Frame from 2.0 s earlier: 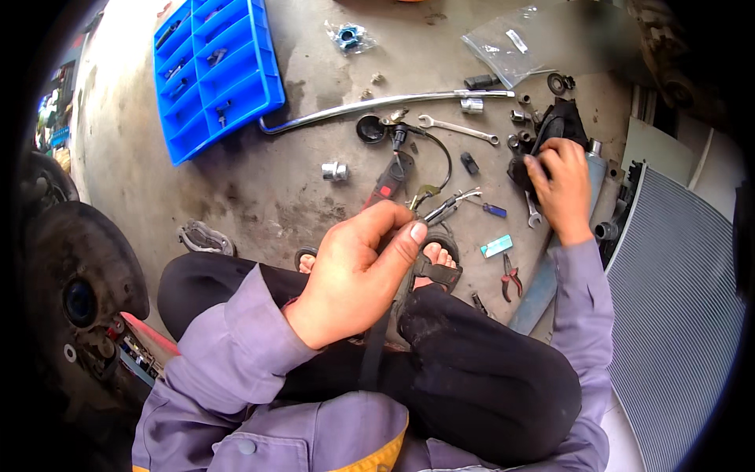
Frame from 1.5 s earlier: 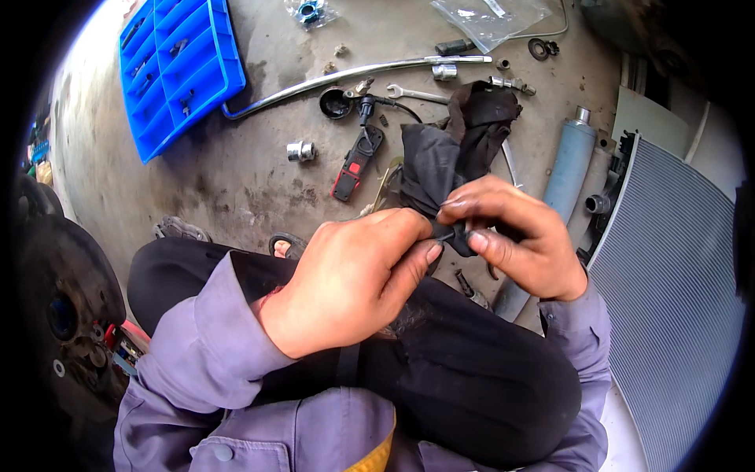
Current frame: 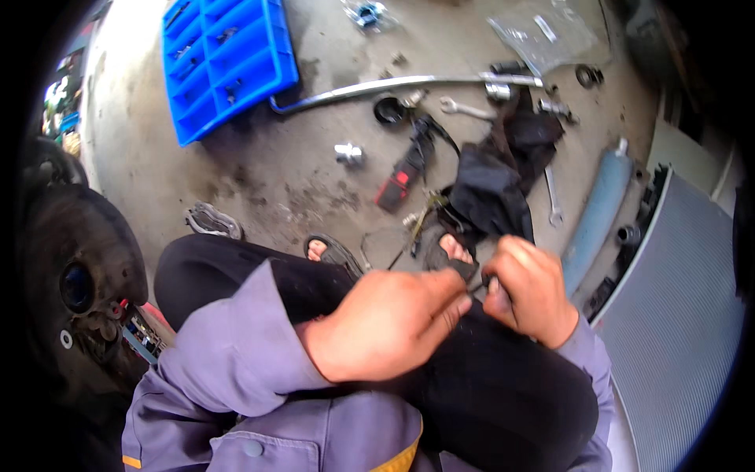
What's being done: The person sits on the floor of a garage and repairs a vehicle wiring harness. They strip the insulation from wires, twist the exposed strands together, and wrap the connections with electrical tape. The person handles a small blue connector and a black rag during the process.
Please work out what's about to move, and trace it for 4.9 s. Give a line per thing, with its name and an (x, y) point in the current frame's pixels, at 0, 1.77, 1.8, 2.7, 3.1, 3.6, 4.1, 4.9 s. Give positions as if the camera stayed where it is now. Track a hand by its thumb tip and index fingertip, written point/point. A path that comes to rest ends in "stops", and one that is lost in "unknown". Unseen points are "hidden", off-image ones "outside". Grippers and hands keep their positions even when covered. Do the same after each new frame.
black rag: (501, 177) (461, 243) (458, 243) (481, 246) (524, 264) (554, 261) (554, 261) (592, 279)
black cable with stripped wire ends: (474, 289) (465, 303) (464, 306) (481, 318) (445, 317) (461, 314) (432, 281) (425, 273)
left hand: (462, 308)/(454, 299) (452, 315)/(460, 298) (450, 318)/(458, 301) (476, 329)/(435, 339) (434, 324)/(399, 339) (453, 329)/(437, 325) (427, 291)/(433, 277) (418, 287)/(407, 276)
right hand: (492, 284)/(494, 272) (478, 316)/(482, 291) (476, 320)/(483, 296) (489, 320)/(505, 302) (550, 299)/(559, 297) (493, 317)/(492, 293) (534, 260)/(524, 259) (637, 297)/(647, 300)

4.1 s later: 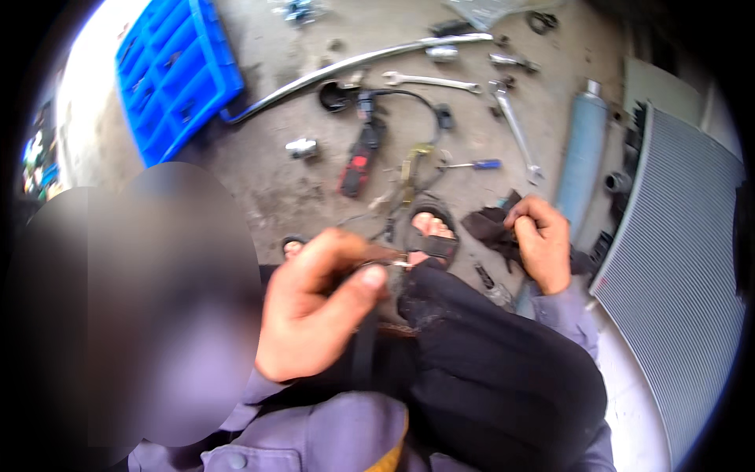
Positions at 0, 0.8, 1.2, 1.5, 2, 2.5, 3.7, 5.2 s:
black rag: (495, 228) (585, 238) (609, 145) stops
teal lighter: (506, 213) (506, 213) (506, 213) (505, 212) (457, 184) (457, 187) (445, 192) (448, 210)
black cable with stripped wire ends: (387, 261) (384, 254) (382, 245) (378, 247) (406, 220) (399, 206) (380, 196) (385, 208)
left hand: (381, 273)/(389, 257) (376, 271)/(363, 260) (374, 254)/(367, 240) (367, 257)/(359, 241) (392, 219)/(383, 207) (390, 222)/(395, 206) (363, 208)/(365, 201) (378, 221)/(378, 215)
right hand: (518, 226)/(507, 225) (640, 252)/(652, 255) (514, 237)/(529, 227) (498, 214)/(513, 204) (445, 227)/(438, 192) (480, 169)/(437, 193) (430, 222)/(418, 184) (422, 216)/(421, 180)

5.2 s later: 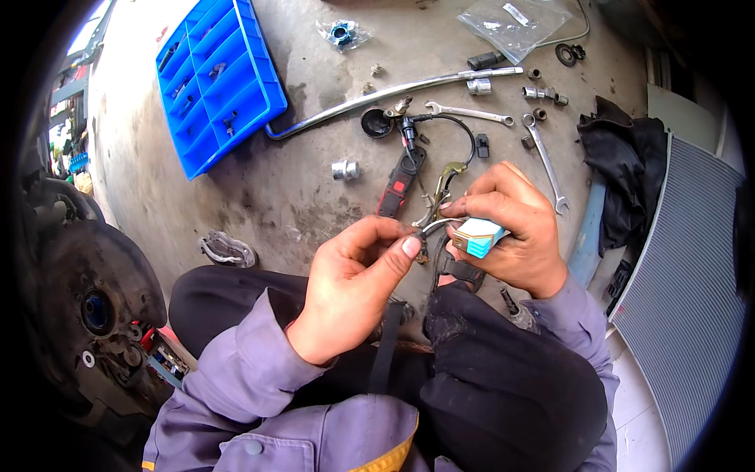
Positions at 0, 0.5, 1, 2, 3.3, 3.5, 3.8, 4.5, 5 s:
teal lighter: (478, 237) (577, 158) (491, 230) (470, 236) (501, 246) (489, 254) (488, 245) (497, 243) (485, 246)
black cable with stripped wire ends: (422, 234) (426, 260) (440, 264) (428, 264) (434, 271) (433, 271) (437, 275) (446, 287) (443, 281)
left hand: (416, 245)/(416, 239) (415, 256)/(418, 261) (430, 269)/(431, 270) (420, 265)/(423, 269) (424, 272)/(426, 276) (425, 273)/(426, 279) (425, 286)/(423, 294) (432, 287)/(437, 296) (430, 282)/(433, 288)
right hand: (455, 242)/(455, 210) (544, 165)/(553, 163) (500, 193)/(480, 245) (476, 196)/(456, 253) (473, 259)/(463, 232) (472, 264)/(461, 243) (490, 214)/(494, 196) (509, 209)/(487, 248) (493, 210)/(469, 250)

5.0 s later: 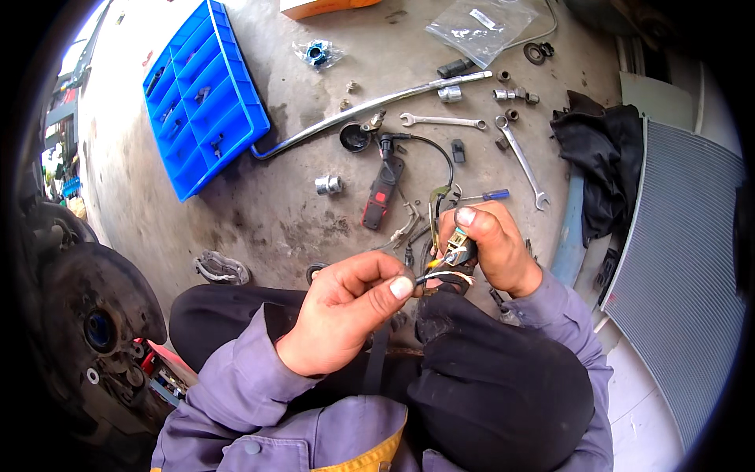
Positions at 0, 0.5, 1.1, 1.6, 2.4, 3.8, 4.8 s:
teal lighter: (460, 247) (498, 216) (550, 171) (503, 263) stops
black cable with stripped wire ends: (419, 281) (416, 281) (409, 280) (433, 279) (443, 253) (431, 255) (432, 258)
left hand: (406, 282)/(411, 289) (408, 282)/(411, 287) (397, 289)/(397, 297) (423, 290)/(425, 281) (436, 269)/(438, 250) (422, 259)/(417, 249) (425, 262)/(428, 256)
right hand: (464, 211)/(447, 251) (466, 251)/(453, 225) (519, 187)/(527, 181) (474, 267)/(477, 247) (457, 263)/(480, 247) (450, 261)/(448, 236) (490, 257)/(486, 248)

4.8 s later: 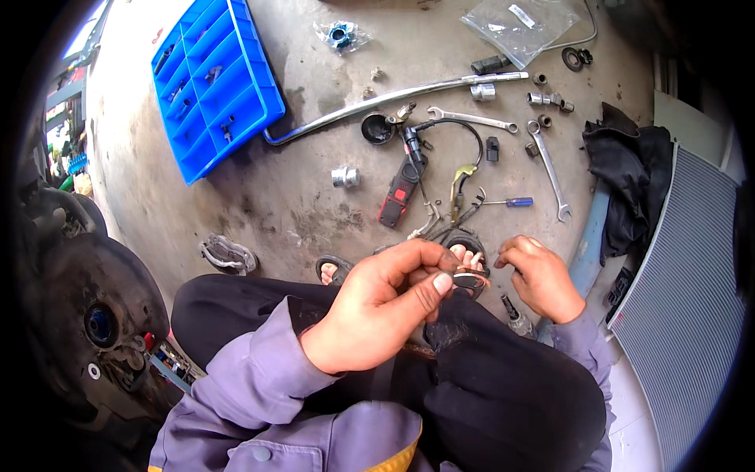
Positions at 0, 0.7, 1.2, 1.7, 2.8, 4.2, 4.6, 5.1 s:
black cable with stripped wire ends: (455, 278) (453, 269) (444, 250) (409, 256) (429, 301) (417, 306) (411, 297) (397, 281)
black sensor cable with brass bracket: (465, 171) (465, 171) (465, 171) (465, 171) (465, 171) (450, 197) (463, 193) (463, 193)
left hand: (449, 283)/(451, 275) (450, 279)/(443, 272) (438, 259)/(436, 252) (404, 248)/(402, 245) (413, 308)/(413, 299) (397, 312)/(397, 307) (392, 304)/(392, 297) (385, 286)/(385, 282)
right hand: (508, 268)/(505, 259) (469, 278)/(476, 265) (482, 273)/(479, 252) (516, 222)/(503, 228) (469, 171)/(455, 152) (457, 197)/(459, 181) (564, 121)/(568, 112) (568, 230)/(575, 215)

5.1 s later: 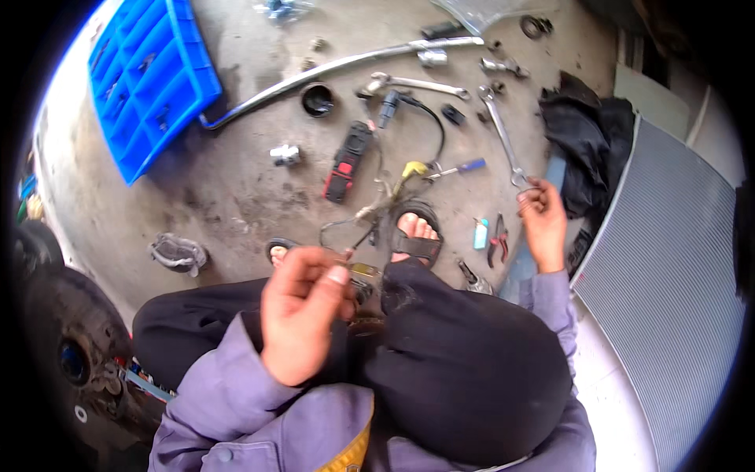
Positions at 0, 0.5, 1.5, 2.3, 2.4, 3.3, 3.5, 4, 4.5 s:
teal lighter: (480, 232) (480, 232) (480, 232) (480, 232) (480, 232) (480, 232) (486, 242) (479, 271) (438, 289)
black cable with stripped wire ends: (354, 265) (301, 275) (403, 253) (320, 193) stops
black sensor cable with brass bracket: (414, 170) (414, 170) (412, 266) (404, 212) (400, 218) (449, 185) (447, 185) (430, 191) (431, 195)
left hand: (343, 278)/(343, 272) (227, 202)/(275, 158) (389, 301)/(404, 230) (332, 266)/(351, 206) (386, 307)/(390, 246) (397, 306)/(396, 289) (414, 296)/(410, 284) (407, 277)/(405, 265) (405, 256)/(398, 248)
right hand: (526, 204)/(533, 189) (447, 232)/(451, 221) (469, 275)/(448, 246) (415, 257)/(408, 246) (414, 269)/(406, 258) (487, 247)/(499, 241) (474, 245)/(489, 238) (433, 265)/(429, 249) (442, 254)/(415, 246)

